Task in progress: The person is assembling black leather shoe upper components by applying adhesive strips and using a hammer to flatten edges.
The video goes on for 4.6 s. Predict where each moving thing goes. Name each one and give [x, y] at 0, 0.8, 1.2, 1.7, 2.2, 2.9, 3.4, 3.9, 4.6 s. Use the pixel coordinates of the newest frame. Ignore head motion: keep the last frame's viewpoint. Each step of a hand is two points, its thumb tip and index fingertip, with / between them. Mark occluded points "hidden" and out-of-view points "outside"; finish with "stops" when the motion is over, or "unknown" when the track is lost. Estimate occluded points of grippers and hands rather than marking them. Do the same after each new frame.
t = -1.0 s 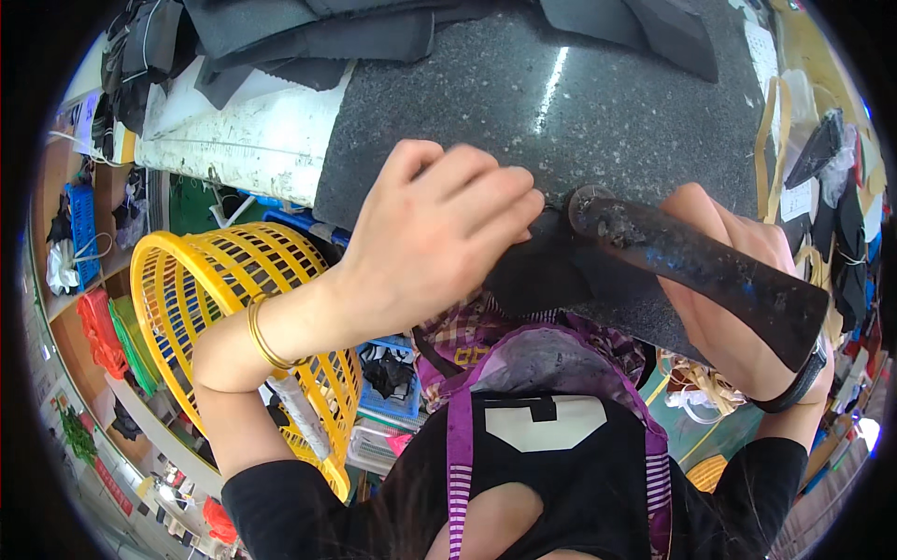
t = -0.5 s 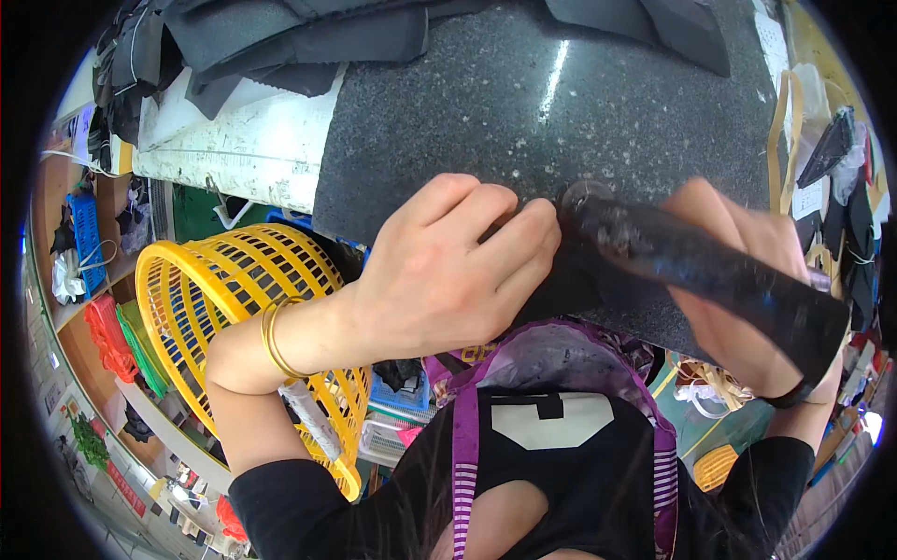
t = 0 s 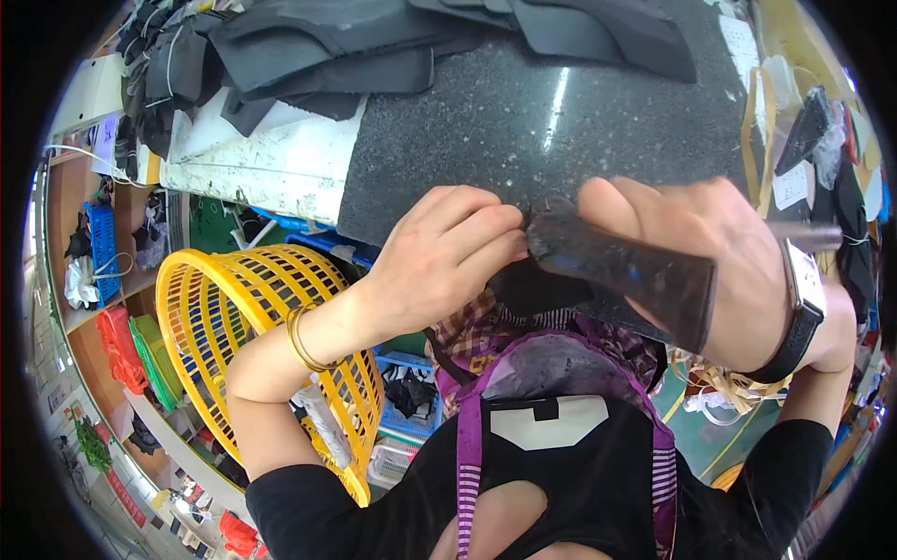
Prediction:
dark metal hammer: [617, 266] [787, 97] [777, 207] [742, 263] [734, 288] [676, 320] [662, 285] [666, 256] [587, 278]
black leather shoe upper piece: [533, 284] [636, 45] outside stops
black leather shoe upper piece: hidden outside [606, 274] [620, 276] [613, 284] [546, 293] [527, 285] [544, 286] [524, 300]
left hand: [504, 268]/[516, 237] [611, 23]/[616, 5] [585, 265]/[601, 235] [578, 260]/[614, 232] [560, 274]/[595, 247] [515, 263]/[545, 244] [499, 265]/[519, 229] [487, 303]/[519, 259] [499, 280]/[502, 257]
right hand: [617, 273]/[624, 243] [769, 105]/[764, 88] [751, 234]/[747, 204] [715, 265]/[729, 254] [698, 282]/[698, 253] [654, 308]/[670, 283] [631, 287]/[634, 260] [631, 263]/[630, 231] [600, 288]/[612, 255]

